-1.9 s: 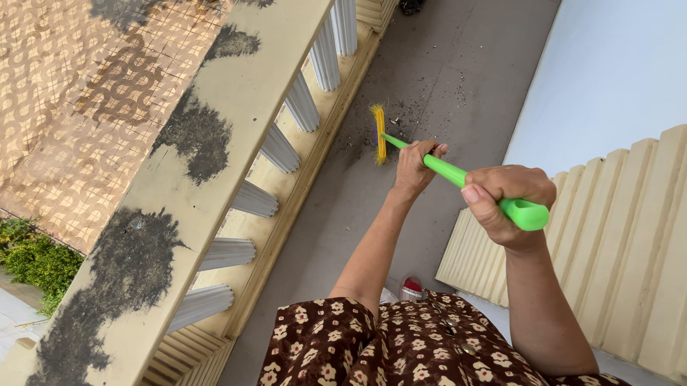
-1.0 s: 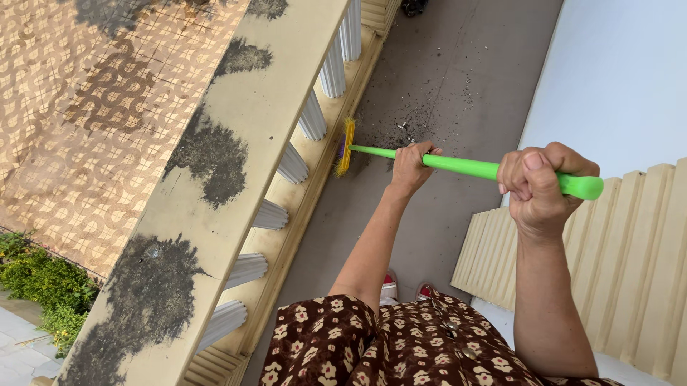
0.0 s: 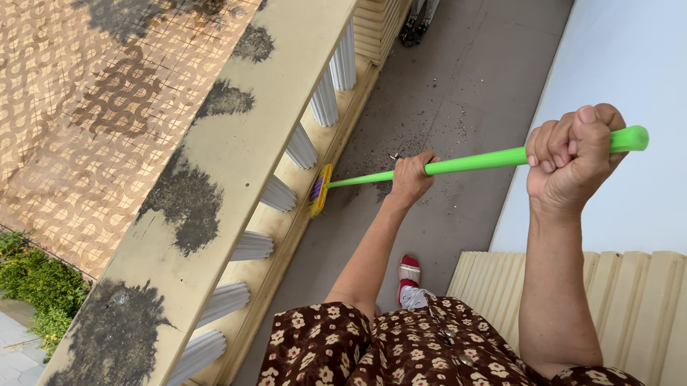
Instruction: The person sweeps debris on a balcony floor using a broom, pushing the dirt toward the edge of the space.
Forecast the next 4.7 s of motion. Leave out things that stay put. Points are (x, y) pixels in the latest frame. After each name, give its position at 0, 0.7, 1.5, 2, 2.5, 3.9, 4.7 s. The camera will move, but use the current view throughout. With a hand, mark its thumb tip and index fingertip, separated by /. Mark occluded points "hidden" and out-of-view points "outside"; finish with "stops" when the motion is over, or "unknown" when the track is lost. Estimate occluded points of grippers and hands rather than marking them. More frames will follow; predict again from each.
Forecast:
green-handled broom with yellow bristles: (445, 166) (466, 147) (488, 105) (446, 158) (464, 117) (467, 150) (463, 184)
left hand: (439, 160)/(432, 167) (454, 150)/(446, 159) (483, 104)/(472, 113) (431, 174)/(431, 173) (458, 118)/(450, 124) (461, 142)/(459, 145) (452, 178)/(446, 183)
right hand: (585, 112)/(583, 154) (622, 48)/(617, 91) (644, 55)/(641, 92) (543, 53)/(556, 83) (581, 71)/(585, 110) (530, 117)/(551, 147) (574, 114)/(594, 149)

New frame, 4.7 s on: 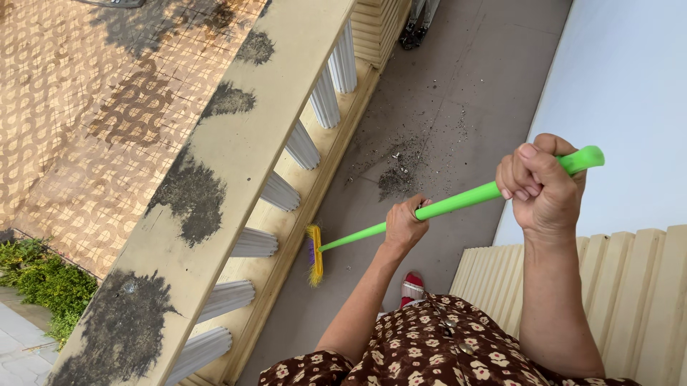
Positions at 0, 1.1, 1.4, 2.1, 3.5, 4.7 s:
green-handled broom with yellow bristles: (435, 209) (446, 210) (434, 197) (468, 167) (462, 140) (461, 59)
left hand: (432, 200)/(428, 205) (442, 203)/(431, 215) (430, 192)/(424, 201) (472, 159)/(456, 167) (460, 135)/(451, 148) (467, 72)/(459, 87)
right hand: (530, 146)/(553, 183) (552, 142)/(573, 178) (515, 140)/(535, 170) (604, 153)/(610, 186) (581, 74)/(600, 106) outside

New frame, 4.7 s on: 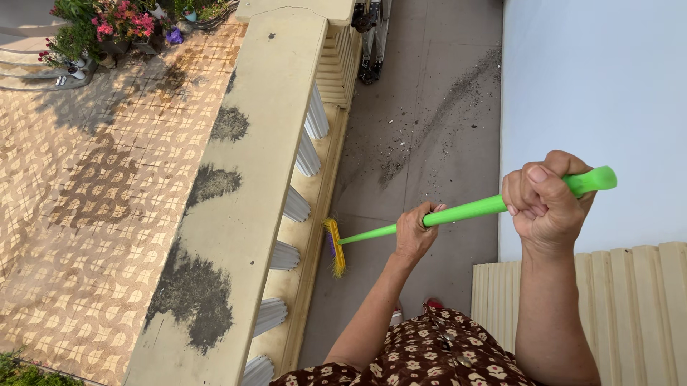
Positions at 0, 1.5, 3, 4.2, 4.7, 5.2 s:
green-handled broom with yellow bristles: (445, 216) (453, 182) (436, 173) (449, 164) (433, 186) (423, 199)
left hand: (446, 205)/(438, 216) (457, 179)/(448, 186) (429, 172)/(430, 173) (453, 151)/(447, 157) (439, 182)/(427, 187) (431, 201)/(434, 202)
right hand: (536, 168)/(558, 198) (553, 120)/(576, 156) (477, 138)/(502, 158) (458, 174)/(485, 191) (542, 144)/(545, 183) (439, 182)/(465, 211)

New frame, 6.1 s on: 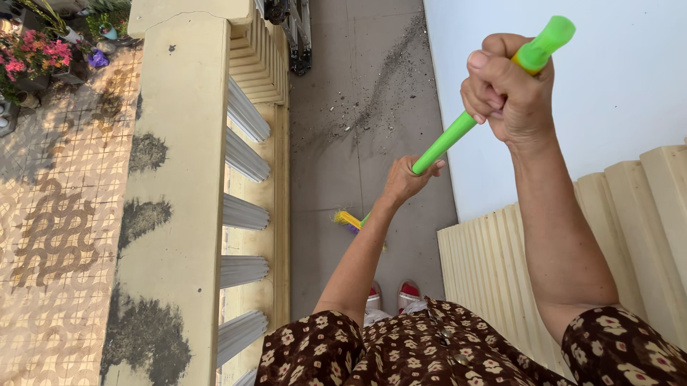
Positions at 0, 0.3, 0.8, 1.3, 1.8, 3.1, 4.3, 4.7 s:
green-handled broom with yellow bristles: (429, 157) (421, 163) (503, 224) (524, 285) (528, 325) (484, 279) (502, 160) (485, 188)
left hand: (444, 163)/(435, 176) (415, 168)/(410, 170) (494, 231)/(492, 233) (515, 296)/(517, 297) (503, 305)/(509, 306) (463, 266)/(465, 266) (488, 192)/(501, 184) (469, 212)/(471, 206)
right hand: (475, 60)/(511, 89) (400, 166)/(437, 167) (574, 255)/(589, 268) (635, 309)/(640, 357) outside outside (616, 138)/(613, 166) (564, 183)/(543, 207)

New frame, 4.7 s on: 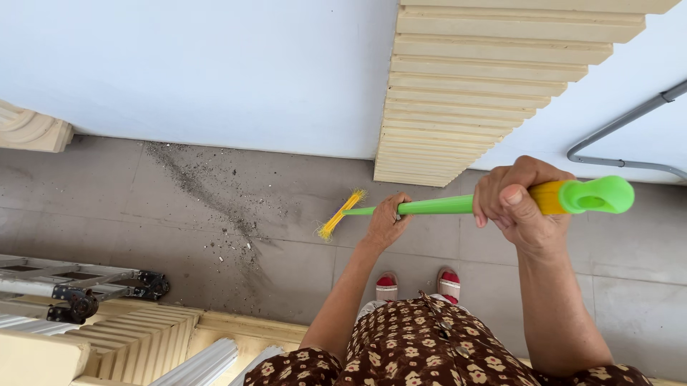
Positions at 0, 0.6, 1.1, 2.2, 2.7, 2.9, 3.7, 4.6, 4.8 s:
green-handled broom with yellow bristles: (419, 207) (606, 252) (619, 246) (644, 255) (628, 261) (619, 269) (517, 185) (628, 241) outside
left hand: (413, 212)/(408, 208) (574, 252)/(577, 254) (589, 243)/(564, 235) (587, 245)/(575, 240) (555, 242)/(558, 242) (550, 251)/(553, 249) (474, 186)/(471, 181) (569, 237)/(562, 232) (655, 239)/(642, 231)
right hand: (513, 189)/(512, 206) outside outside outside outside outside (611, 225)/(623, 260) outside outside

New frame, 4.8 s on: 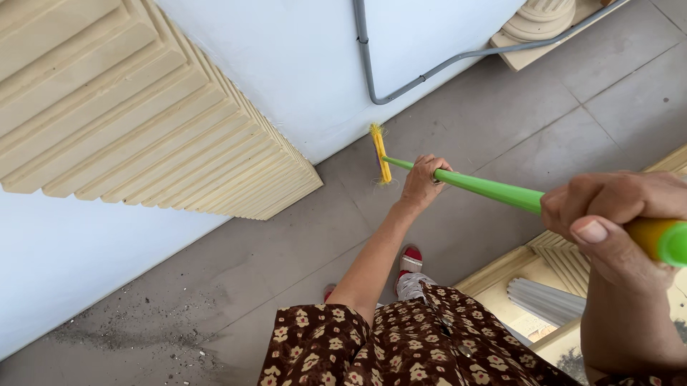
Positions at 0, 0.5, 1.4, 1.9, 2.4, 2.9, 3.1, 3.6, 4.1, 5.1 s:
green-handled broom with yellow bristles: (453, 179) (352, 181) (279, 225) (274, 218) (246, 260) (234, 225) (252, 207) (244, 228) (177, 234) (141, 262)
left hand: (454, 175)/(443, 174) (368, 175)/(360, 170) (285, 223)/(283, 218) (313, 199)/(315, 203) (264, 255)/(258, 257) (272, 214)/(267, 227) (293, 201)/(292, 207) (268, 225)/(263, 226) (221, 225)/(219, 230) (187, 246)/(190, 247)
right hand: (585, 220)/(608, 235) (302, 185)/(346, 174) (331, 134)/(360, 156) (169, 167)/(226, 179) (246, 225)/(263, 230) (176, 162)/(212, 167) (153, 175)/(193, 177) (206, 203)/(226, 202) (65, 179)/(114, 182) (14, 233)/(66, 226)

